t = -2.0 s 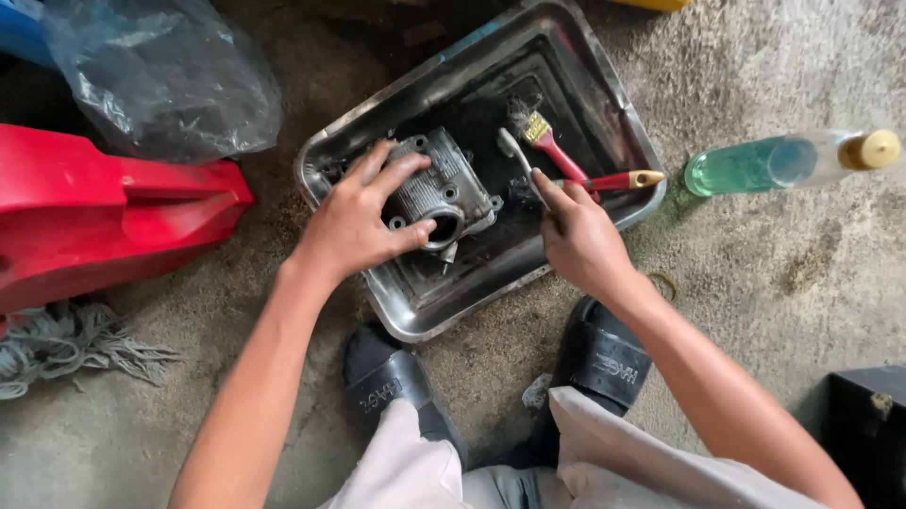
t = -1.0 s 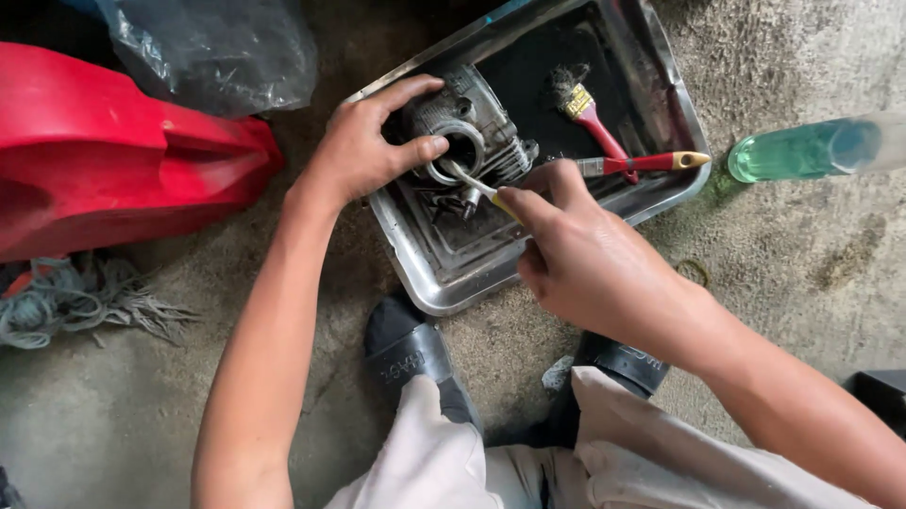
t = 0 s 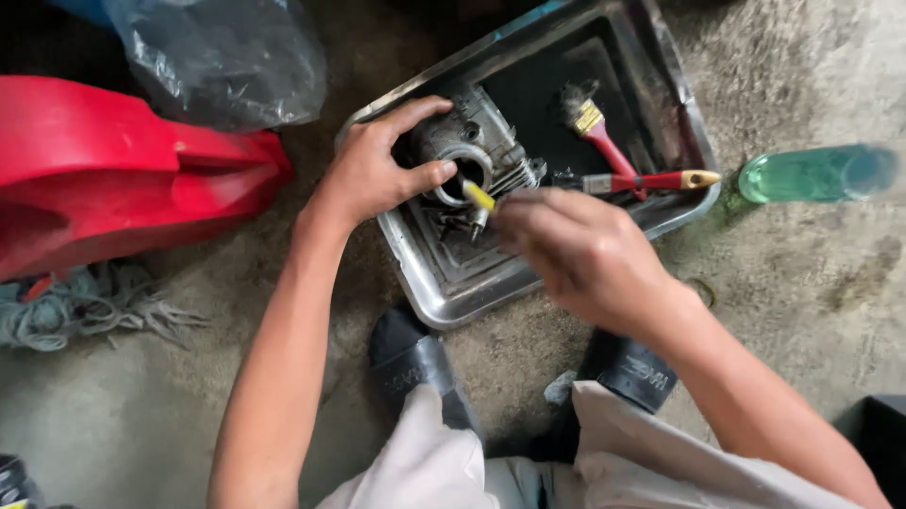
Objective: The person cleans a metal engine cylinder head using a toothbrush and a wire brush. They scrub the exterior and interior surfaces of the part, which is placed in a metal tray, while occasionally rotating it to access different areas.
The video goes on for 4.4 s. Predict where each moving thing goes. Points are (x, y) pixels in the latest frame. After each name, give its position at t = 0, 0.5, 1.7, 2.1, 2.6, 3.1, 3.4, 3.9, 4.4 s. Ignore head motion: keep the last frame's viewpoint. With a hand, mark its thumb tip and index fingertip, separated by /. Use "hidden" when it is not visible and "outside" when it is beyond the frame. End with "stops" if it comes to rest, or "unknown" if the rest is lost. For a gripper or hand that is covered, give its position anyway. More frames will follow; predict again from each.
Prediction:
yellow and white toothbrush: (484, 201) (480, 179) (475, 235) (457, 233) (463, 227) (442, 229) (453, 244) (452, 216) (456, 233)
left hand: (452, 168)/(443, 100) (454, 165)/(445, 94) (453, 154)/(451, 81) (450, 157)/(452, 91) (454, 162)/(451, 93) (452, 161)/(453, 90) (454, 172)/(456, 99) (449, 164)/(448, 92) (448, 160)/(449, 94)
right hand: (519, 237)/(505, 209) (525, 236)/(519, 230) (516, 299)/(486, 270) (490, 307)/(467, 278) (495, 254)/(482, 234) (487, 286)/(463, 267) (482, 299)/(468, 287) (503, 259)/(485, 251) (491, 270)/(492, 263)

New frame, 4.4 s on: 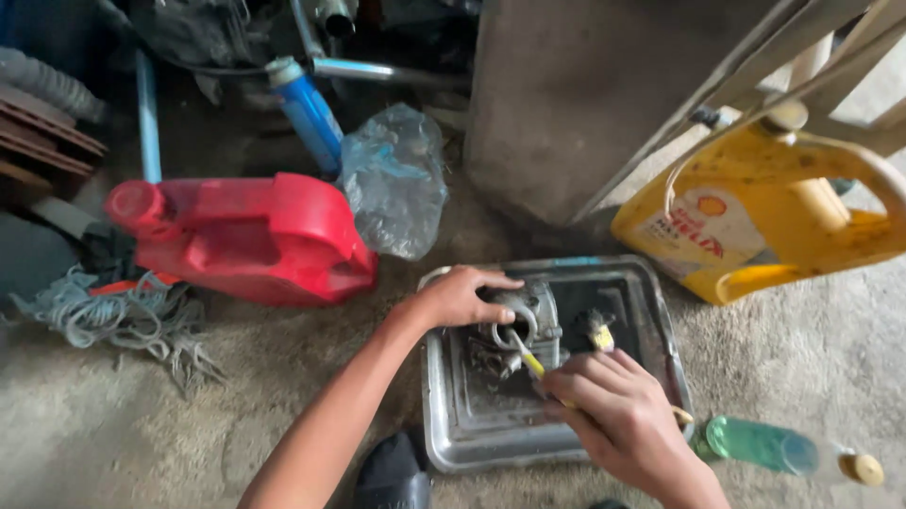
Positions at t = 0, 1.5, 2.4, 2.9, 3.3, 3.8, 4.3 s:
yellow and white toothbrush: (534, 363) (541, 369) (537, 379) (540, 373) (540, 321) (574, 307) (549, 353)
right hand: (550, 397)/(554, 391) (562, 408)/(556, 385) (548, 425)/(550, 398) (533, 399)/(548, 369) (530, 325)/(552, 322) (608, 278)/(605, 290) (570, 382)/(559, 373)

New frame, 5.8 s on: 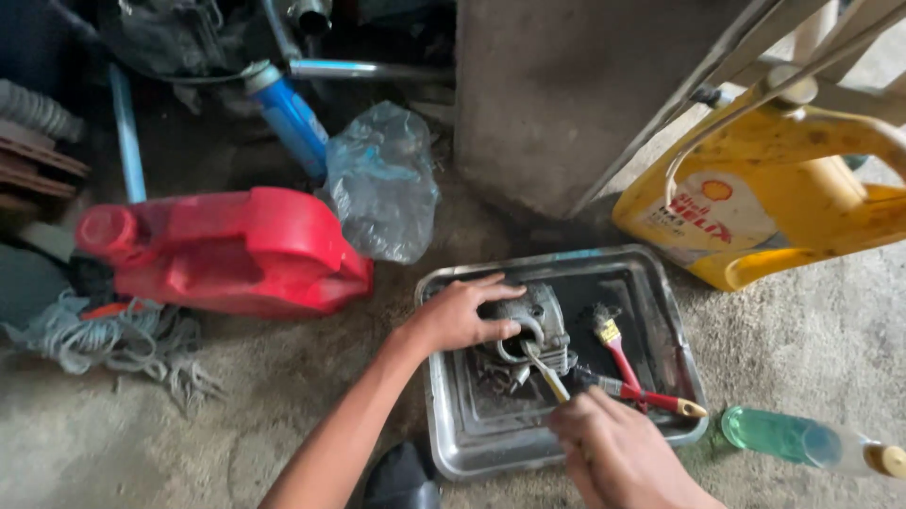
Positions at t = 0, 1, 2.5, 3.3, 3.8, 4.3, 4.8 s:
yellow and white toothbrush: (555, 385) (541, 392) (524, 362) (528, 353) (530, 378) (523, 357) (525, 353)
right hand: (571, 430)/(571, 418) (550, 457)/(541, 438) (508, 412)/(522, 397) (540, 378)/(534, 356) (533, 413)/(529, 396) (529, 389)/(520, 365) (526, 369)/(519, 354)

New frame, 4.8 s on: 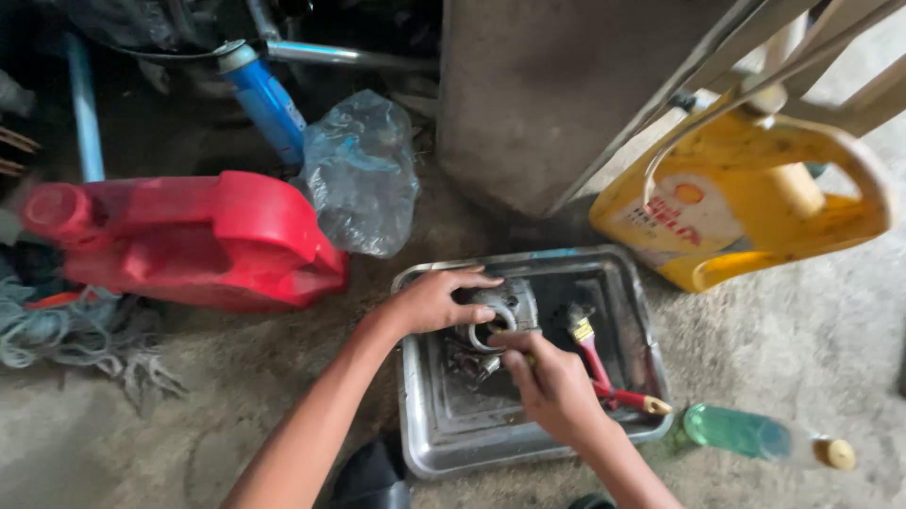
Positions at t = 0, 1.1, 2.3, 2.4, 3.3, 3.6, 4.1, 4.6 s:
yellow and white toothbrush: (512, 344) (509, 338) (589, 407) (595, 396) (513, 355) (532, 346) (561, 394) (522, 374)
right hand: (512, 359)/(506, 344) (498, 396)/(503, 382) (656, 448)/(629, 442) (665, 448)/(640, 448) (525, 390)/(513, 390) (573, 361)/(568, 353) (634, 425)/(620, 407) (569, 401)/(561, 392)

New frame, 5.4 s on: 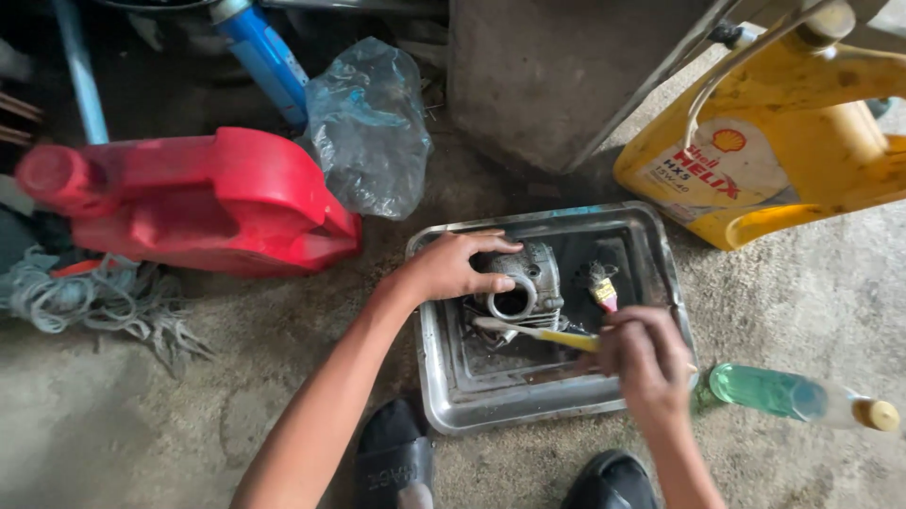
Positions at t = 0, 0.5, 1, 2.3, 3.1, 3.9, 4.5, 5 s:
yellow and white toothbrush: (558, 338) (524, 335) (513, 335) (522, 346) (528, 355) (585, 287) (547, 349) (565, 332)
right hand: (631, 328)/(618, 320) (562, 352)/(552, 342) (555, 359)/(547, 351) (527, 391)/(526, 363) (516, 399)/(532, 364) (607, 280)/(600, 277) (552, 390)/(541, 375) (566, 348)/(575, 330)

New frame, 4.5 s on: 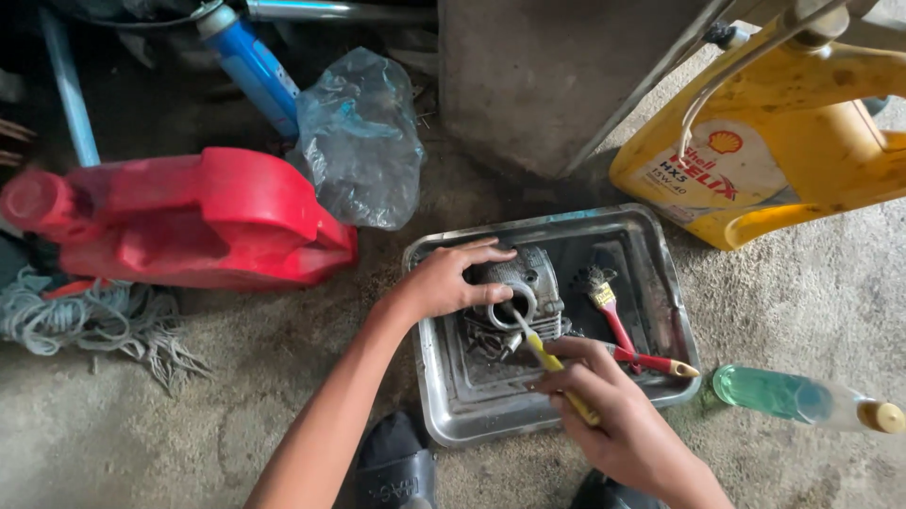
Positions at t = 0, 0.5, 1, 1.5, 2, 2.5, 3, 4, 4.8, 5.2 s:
yellow and white toothbrush: (548, 361) (566, 342) (565, 350) (536, 370) (520, 323) (519, 331) (535, 322) (533, 328) (519, 344) (519, 334)
left hand: (506, 300)/(511, 254) (506, 298)/(510, 252) (504, 301)/(509, 253) (504, 297)/(492, 219) (504, 294)/(492, 221) (504, 293)/(492, 220) (504, 294)/(491, 223) (506, 293)/(495, 226) (507, 291)/(493, 220) (508, 292)/(491, 218)
right hand: (554, 402)/(543, 388) (567, 358)/(575, 340) (564, 366)/(562, 350) (516, 388)/(517, 349) (544, 358)/(543, 335) (532, 367)/(522, 341) (546, 350)/(544, 326) (538, 352)/(530, 339) (516, 383)/(516, 372) (516, 370)/(516, 354)

